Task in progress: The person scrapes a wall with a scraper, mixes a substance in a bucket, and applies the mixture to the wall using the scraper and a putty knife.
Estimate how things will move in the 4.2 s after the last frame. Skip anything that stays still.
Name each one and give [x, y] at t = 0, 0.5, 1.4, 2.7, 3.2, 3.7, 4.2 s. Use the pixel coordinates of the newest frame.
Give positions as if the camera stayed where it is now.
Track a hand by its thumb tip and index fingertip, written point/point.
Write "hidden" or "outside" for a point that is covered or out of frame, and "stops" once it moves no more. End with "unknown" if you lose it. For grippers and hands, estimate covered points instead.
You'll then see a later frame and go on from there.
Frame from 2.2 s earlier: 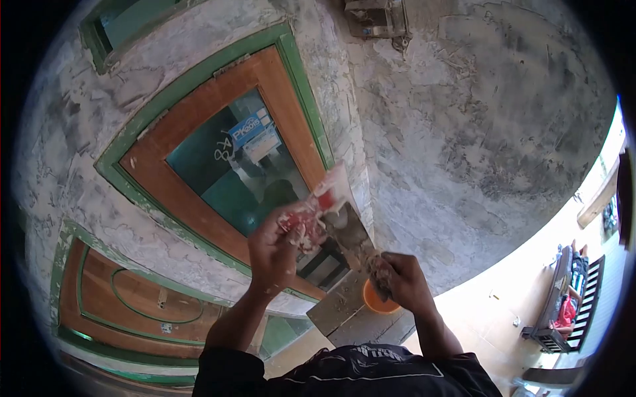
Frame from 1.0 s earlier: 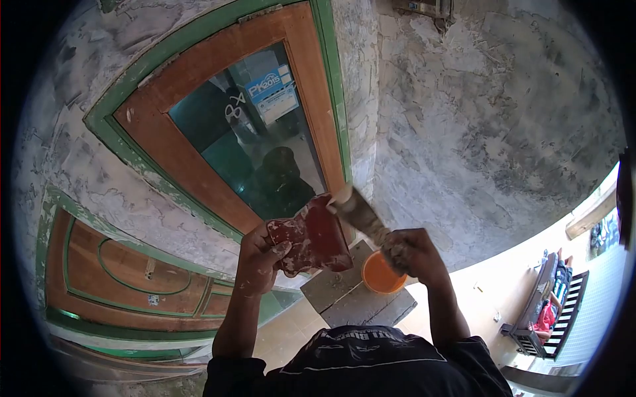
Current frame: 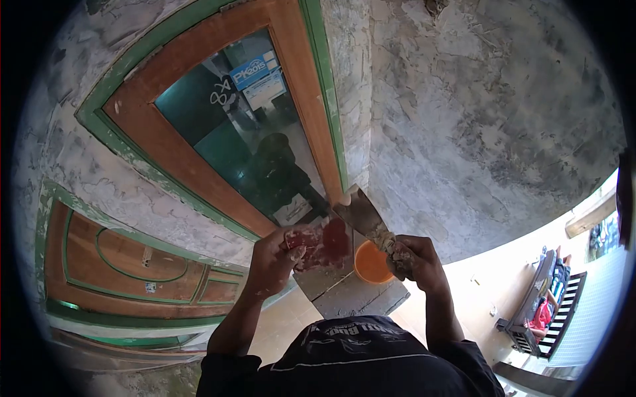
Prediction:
red plastic scraper: [323, 245] [290, 191] outside [322, 133] [312, 265] [263, 269] [281, 284]
metal putty knife: [375, 229] [388, 225] [399, 236] [405, 229] [373, 277] [374, 275] [372, 254]
left hand: [301, 248]/[305, 229] [259, 198]/[267, 182] [309, 21]/[321, 5] [311, 165]/[326, 151] [302, 268]/[301, 267] [256, 280]/[254, 269] [272, 294]/[269, 285]
right hand: [395, 242]/[386, 254] [401, 245]/[401, 229] [406, 256]/[406, 240] [411, 250]/[407, 241] [385, 281]/[387, 281] [380, 274]/[389, 274] [374, 264]/[374, 261]

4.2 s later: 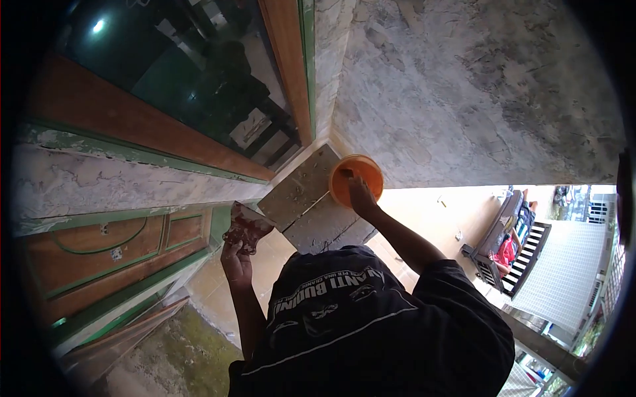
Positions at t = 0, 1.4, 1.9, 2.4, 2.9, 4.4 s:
red plastic scraper: [247, 226] [254, 236] [278, 224] [295, 215] [335, 220] [280, 180]
metal putty knife: [350, 178] hidden [373, 211] [367, 215] [365, 222] [358, 221]
left hand: [239, 242]/[234, 230] [242, 249]/[240, 236] [269, 231]/[266, 221] [284, 221]/[284, 211] [324, 214]/[328, 206] [255, 188]/[249, 170]
right hand: [352, 190]/[352, 185] [341, 203]/[345, 203] [385, 213]/[385, 215] [378, 231]/[378, 222] [372, 233]/[372, 220] [378, 240]/[368, 236]

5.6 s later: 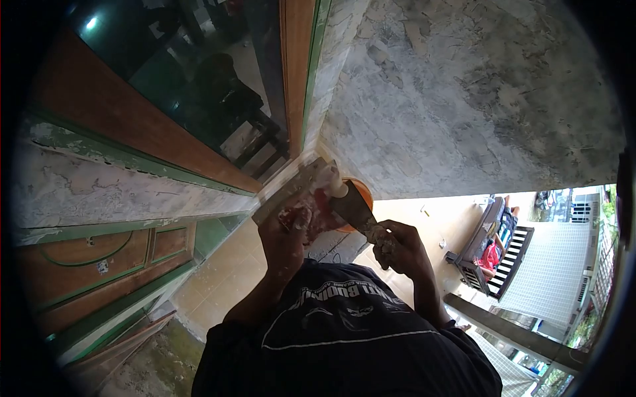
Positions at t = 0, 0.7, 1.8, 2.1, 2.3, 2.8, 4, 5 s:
red plastic scraper: [318, 201] [325, 202] [276, 197] [297, 194] [328, 232] [304, 232] [337, 236] [294, 216]
metal putty knife: [363, 218] [353, 214] [364, 211] [360, 232] [368, 228] [360, 222] [371, 213] [360, 221]
left hand: [304, 213]/[302, 200] [306, 206]/[308, 192] [244, 202]/[260, 184] [278, 208]/[279, 185] [313, 236]/[316, 223] [272, 233]/[289, 213] [312, 237]/[310, 222] [271, 236]/[263, 215]
right hand: [378, 231]/[372, 236] [368, 227]/[360, 235] [381, 233]/[386, 223] [377, 251]/[369, 253] [384, 249]/[375, 251] [381, 240]/[385, 230] [390, 231]/[384, 242] [377, 231]/[370, 238]

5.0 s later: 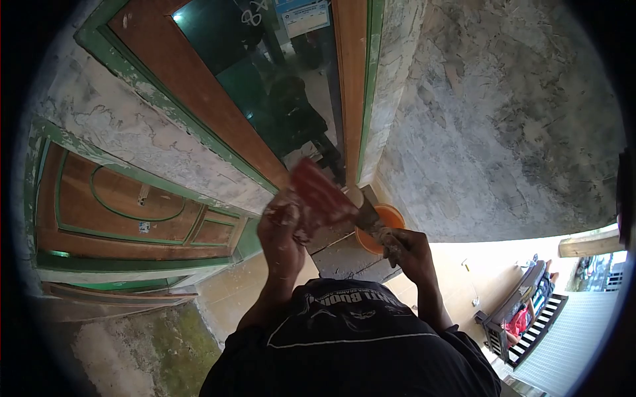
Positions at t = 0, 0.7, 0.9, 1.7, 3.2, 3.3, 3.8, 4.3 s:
red plastic scraper: [316, 198] [332, 235] [311, 226] [327, 221] [317, 218] [320, 213] [320, 219] [318, 225]
metal putty knife: [375, 226] [369, 208] [366, 218] [379, 223] [384, 235] [378, 245] [375, 240] [369, 233]
left hand: [295, 207]/[294, 192] [307, 223]/[315, 207] [291, 220]/[303, 206] [310, 229]/[313, 219] [295, 220]/[301, 204] [304, 222]/[311, 209] [304, 228]/[308, 221] [301, 229]/[305, 218]
right hand: [387, 238]/[382, 244] [385, 222]/[385, 217] [391, 230]/[393, 221] [394, 241]/[388, 248] [401, 256]/[397, 252] [398, 258]/[392, 260] [394, 254]/[389, 263] [389, 247]/[385, 253]

